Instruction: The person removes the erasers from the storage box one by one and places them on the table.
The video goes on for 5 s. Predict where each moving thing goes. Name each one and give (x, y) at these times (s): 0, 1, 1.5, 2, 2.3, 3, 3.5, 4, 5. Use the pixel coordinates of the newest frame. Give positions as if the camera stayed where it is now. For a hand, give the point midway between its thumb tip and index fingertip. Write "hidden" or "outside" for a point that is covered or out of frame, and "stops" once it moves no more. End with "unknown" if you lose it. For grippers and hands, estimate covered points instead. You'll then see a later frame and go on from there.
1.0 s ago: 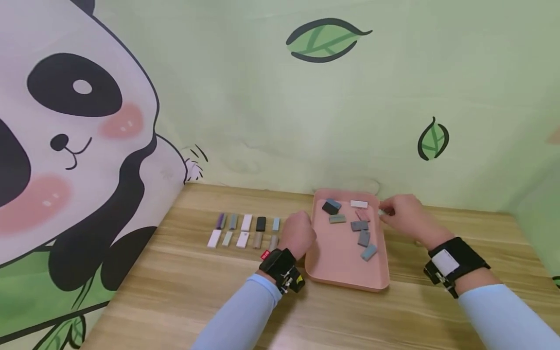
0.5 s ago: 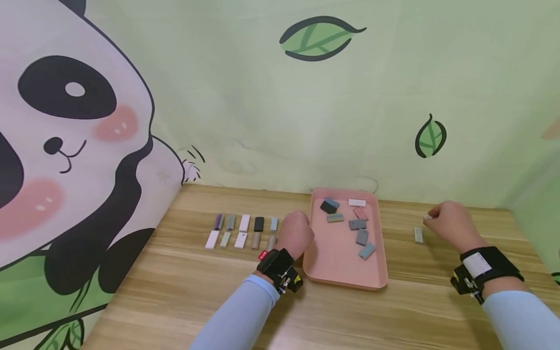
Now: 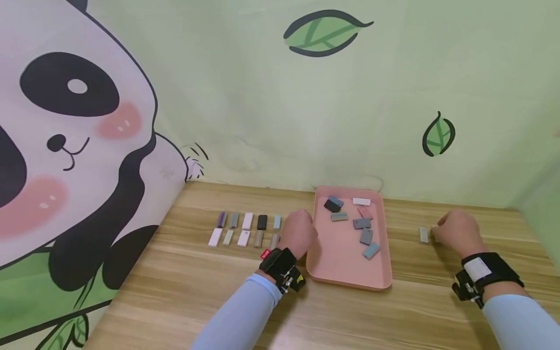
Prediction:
gray-green eraser: (339, 216) (339, 216) (339, 216) (336, 218) (336, 219) (329, 229) (334, 236) (367, 215) hidden
right hand: (421, 225) (405, 208) (332, 203) (327, 215) (325, 216) (319, 224) (323, 232) (352, 214) (436, 226)

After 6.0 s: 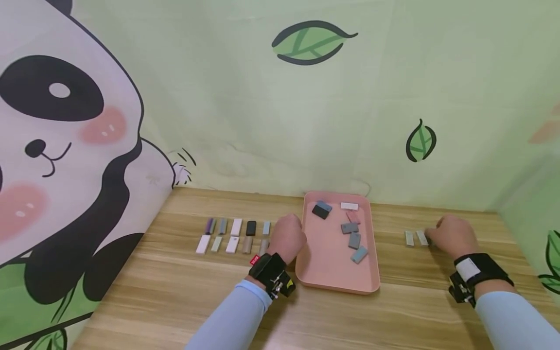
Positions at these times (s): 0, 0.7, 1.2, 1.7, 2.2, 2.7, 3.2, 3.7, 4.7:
dark gray eraser: (349, 227) (349, 227) (344, 229) (345, 229) (337, 232) (332, 236) (343, 225) (374, 210) (445, 219)
right hand: (418, 230) (333, 217) (333, 226) (334, 227) (325, 226) (320, 233) (329, 223) (359, 209) (424, 218)

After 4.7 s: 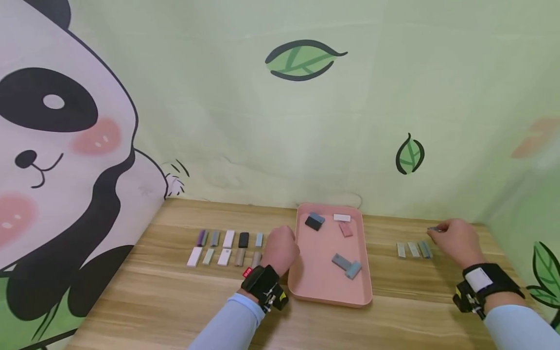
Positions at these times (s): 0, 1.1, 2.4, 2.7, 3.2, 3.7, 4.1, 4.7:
dark gray eraser: (435, 229) (438, 245) (442, 250) stops
blue-gray eraser: (341, 262) (341, 262) (341, 262) (335, 261) (333, 262) (332, 260) (341, 250) (381, 225)
right hand: (415, 228) (423, 242) (321, 247) (325, 256) (325, 256) (323, 254) (328, 244) (364, 219)

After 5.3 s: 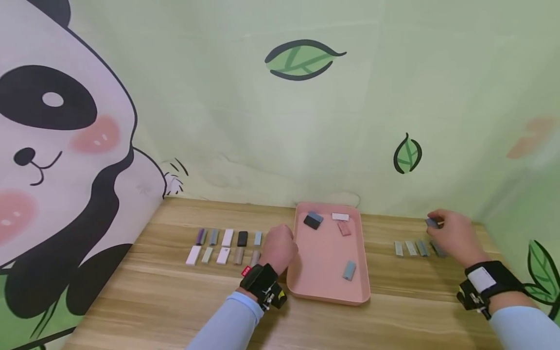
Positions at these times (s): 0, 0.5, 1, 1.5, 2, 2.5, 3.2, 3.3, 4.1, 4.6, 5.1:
blue-gray eraser: (432, 224) (457, 239) (453, 243) (451, 244) (452, 246) stops
light blue eraser: (349, 270) (349, 270) (349, 270) (349, 270) (349, 270) (349, 270) hidden hidden hidden (340, 266) (371, 243)
right hand: (413, 218) (436, 233) (434, 238) (433, 238) (425, 221) (366, 222) (331, 261) (332, 262) (330, 264) (328, 262) (355, 237)

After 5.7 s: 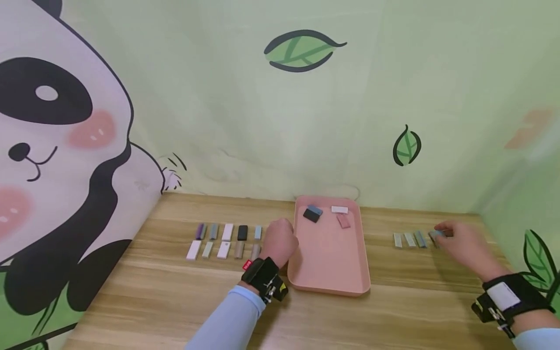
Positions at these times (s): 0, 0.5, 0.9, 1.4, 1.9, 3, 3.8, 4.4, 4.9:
light blue eraser: (437, 234) (456, 245) (459, 252) (459, 253) hidden (461, 261) stops
pink eraser: (343, 221) (343, 221) (343, 221) (343, 221) (343, 221) hidden hidden (329, 226) (334, 222)
right hand: (418, 228) (437, 241) (442, 245) (442, 247) (437, 246) (324, 213) (330, 215) (322, 223) (322, 220)

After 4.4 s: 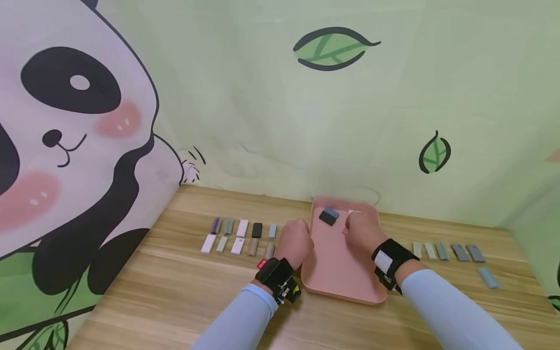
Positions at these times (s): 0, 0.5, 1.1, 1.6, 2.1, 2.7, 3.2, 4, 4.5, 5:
pink eraser: (346, 229) (351, 227) (409, 225) (460, 248) (463, 265) (462, 265) (464, 267) (466, 272) stops
right hand: (338, 226) (339, 223) (392, 219) (439, 242) (445, 261) (445, 261) (417, 235) (341, 212) stops

